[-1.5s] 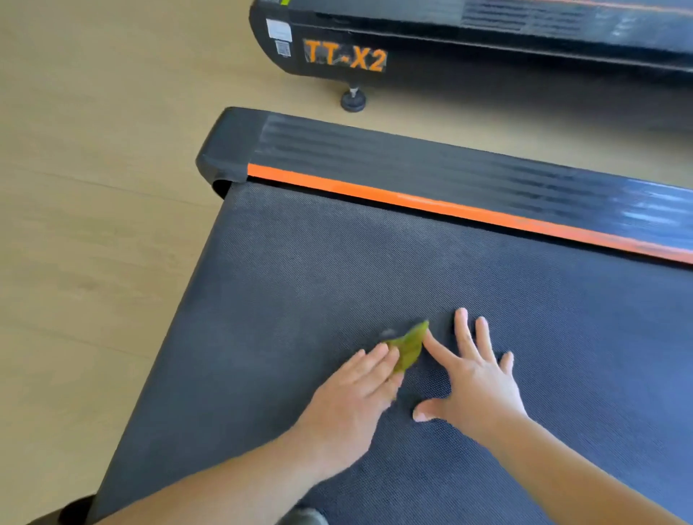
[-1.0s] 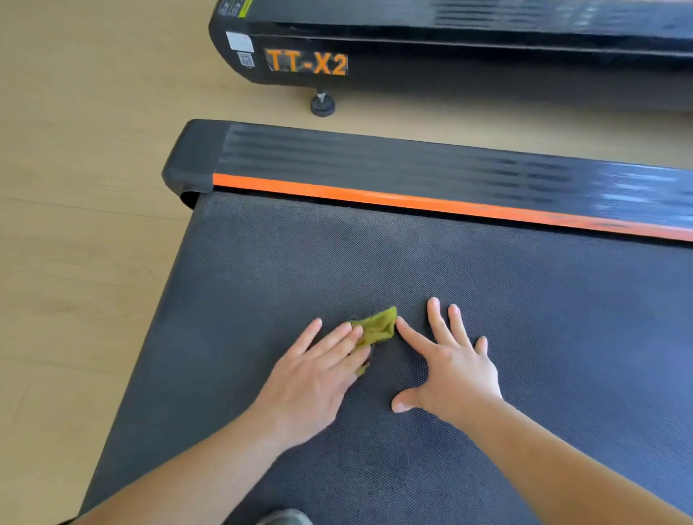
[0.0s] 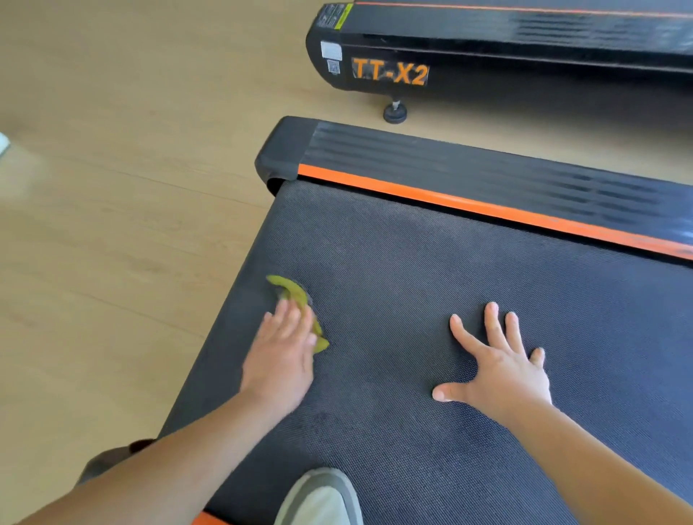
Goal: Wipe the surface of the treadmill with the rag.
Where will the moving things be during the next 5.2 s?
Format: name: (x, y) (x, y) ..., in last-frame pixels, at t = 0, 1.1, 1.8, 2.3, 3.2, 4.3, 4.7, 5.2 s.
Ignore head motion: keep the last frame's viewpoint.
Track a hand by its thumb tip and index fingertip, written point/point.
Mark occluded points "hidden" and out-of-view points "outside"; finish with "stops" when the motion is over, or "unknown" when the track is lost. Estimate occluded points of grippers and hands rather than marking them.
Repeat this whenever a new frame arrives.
green and gray rag: (301, 305) (526, 353) (495, 413) (514, 453) outside outside outside (538, 506)
left hand: (307, 336)/(304, 311) (506, 364)/(523, 342) (471, 455)/(496, 415) (453, 454)/(527, 452) outside outside outside (504, 509)/(535, 498)
right hand: (428, 390)/(455, 310) (520, 503)/(579, 393) outside/(577, 466) outside/(585, 468) outside outside outside outside

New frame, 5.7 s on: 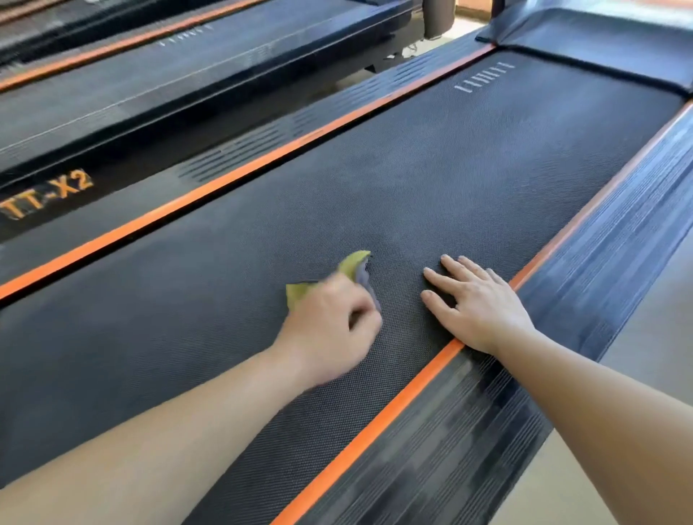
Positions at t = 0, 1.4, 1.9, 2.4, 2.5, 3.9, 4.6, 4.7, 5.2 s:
green and gray rag: (340, 280) (333, 324) (328, 386) (238, 348) (214, 342) (232, 385) (257, 375) (257, 376) (276, 397)
left hand: (373, 308)/(368, 312) (342, 347)/(357, 321) (289, 396)/(326, 383) (226, 372)/(232, 338) (224, 364)/(227, 336) (202, 407)/(229, 376) (246, 417)/(258, 386) (233, 409)/(251, 376) (241, 433)/(259, 398)
right hand: (425, 290)/(427, 266) (436, 286)/(434, 265) (363, 368)/(365, 348) (322, 380)/(334, 339) (319, 378)/(332, 338) (325, 373)/(335, 340) stops

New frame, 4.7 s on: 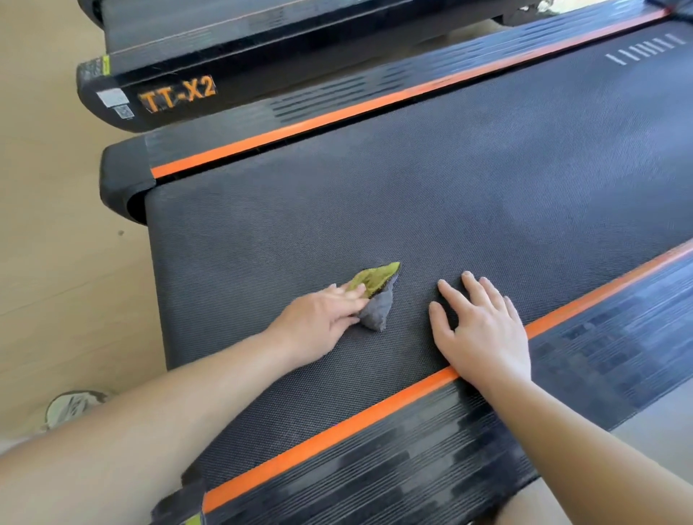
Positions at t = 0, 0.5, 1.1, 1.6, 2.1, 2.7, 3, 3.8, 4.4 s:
green and gray rag: (374, 292) (389, 313) (371, 301) (369, 254) (418, 249) (454, 293) (443, 271) (464, 286) (441, 258)
left hand: (351, 313)/(368, 291) (359, 332)/(372, 310) (363, 323)/(367, 310) (389, 263)/(387, 256) (422, 266)/(417, 248) (455, 324)/(462, 293) (448, 296)/(442, 272) (446, 298)/(448, 275) (443, 283)/(457, 253)
right hand: (437, 303)/(445, 280) (438, 304)/(445, 281) (436, 307)/(441, 282) (486, 307)/(490, 289) (489, 300)/(488, 288) (499, 295)/(487, 291) (496, 296)/(488, 288) (504, 290)/(489, 287) (503, 290)/(489, 288)

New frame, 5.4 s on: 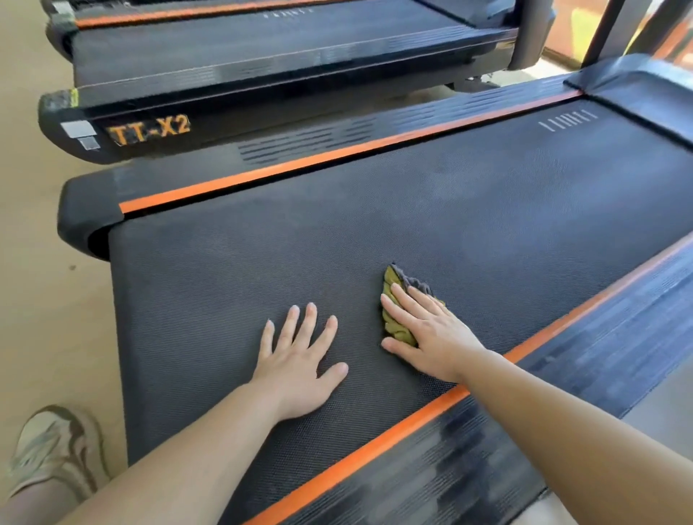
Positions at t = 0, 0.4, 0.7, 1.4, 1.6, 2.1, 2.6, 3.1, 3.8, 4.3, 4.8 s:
green and gray rag: (405, 303) (453, 291) (471, 284) (419, 320) (487, 298) (414, 321) (356, 343) (322, 365) (354, 348) (313, 408) (277, 392)
left hand: (342, 360)/(331, 313) (350, 363)/(332, 314) (350, 368)/(331, 314) (350, 366)/(331, 315) (350, 365)/(331, 315) (299, 383)/(280, 331) (295, 388)/(275, 335) (292, 389)/(278, 338) (203, 365)/(217, 320) (183, 379)/(208, 326) (180, 377)/(208, 328)
right hand: (383, 340)/(385, 292) (424, 310)/(432, 286) (458, 299)/(466, 281) (430, 342)/(424, 322) (485, 311)/(472, 318) (380, 341)/(390, 311) (350, 369)/(343, 339) (315, 399)/(309, 361) (324, 364)/(352, 341) (271, 413)/(321, 397) (231, 403)/(281, 381)

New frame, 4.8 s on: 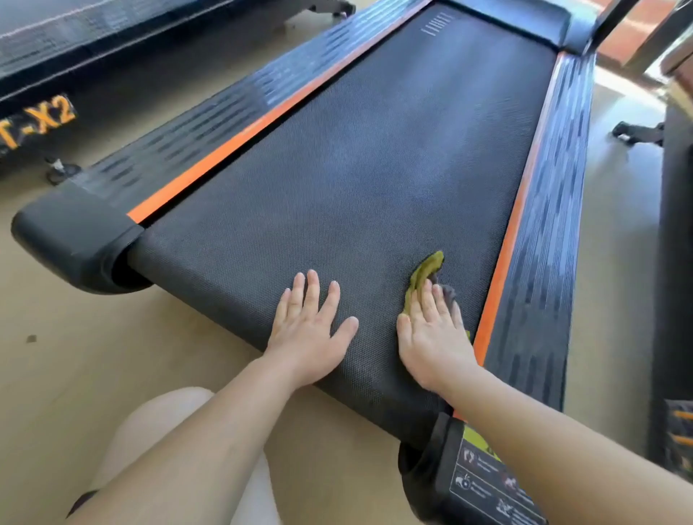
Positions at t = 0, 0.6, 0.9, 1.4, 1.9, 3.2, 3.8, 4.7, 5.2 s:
green and gray rag: (430, 285) (425, 313) (437, 286) (392, 345) (377, 283) (332, 248) (308, 302) (187, 240) (217, 245)
left hand: (352, 317)/(333, 278) (348, 312)/(334, 281) (345, 310)/(333, 280) (337, 304)/(328, 282) (381, 303)/(390, 277) (352, 272)/(340, 250) (300, 313)/(304, 281) (205, 253)/(186, 232) (252, 274)/(247, 246)
right hand: (404, 311)/(417, 282) (405, 346)/(408, 312) (437, 312)/(441, 295) (383, 357)/(378, 318) (445, 314)/(447, 283) (403, 299)/(409, 274) (355, 300)/(352, 254) (305, 332)/(313, 263) (305, 331)/(310, 258)

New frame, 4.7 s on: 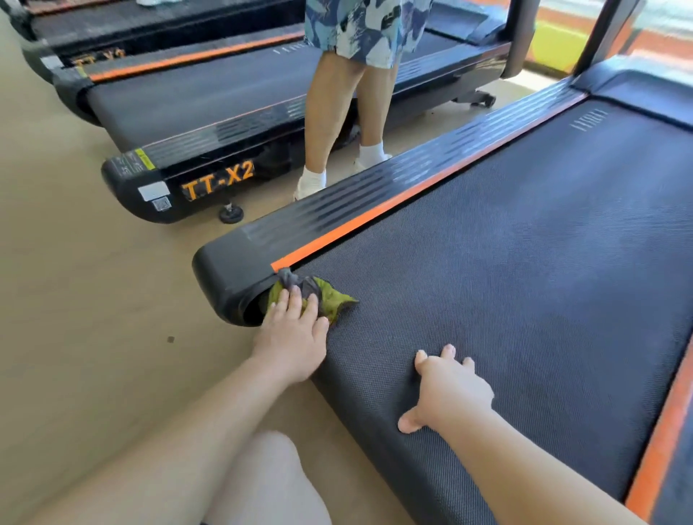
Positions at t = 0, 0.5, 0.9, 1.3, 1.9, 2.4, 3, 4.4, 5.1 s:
green and gray rag: (310, 297) (335, 309) (366, 322) (341, 280) (354, 294) (354, 292) (326, 307) (424, 317) (470, 378)
left hand: (321, 314)/(310, 289) (359, 348)/(359, 316) (376, 369)/(383, 341) (337, 305)/(348, 286) (359, 308)/(369, 289) (339, 321)/(367, 306) (333, 346)/(354, 328) (412, 341)/(431, 327) (486, 439)/(495, 409)
right hand: (396, 426)/(418, 349) (396, 424)/(416, 343) (397, 425)/(419, 343) (401, 429)/(406, 330) (399, 428)/(405, 328) (398, 429)/(406, 328) (396, 431)/(404, 329) (441, 412)/(449, 330) (551, 411)/(541, 369)

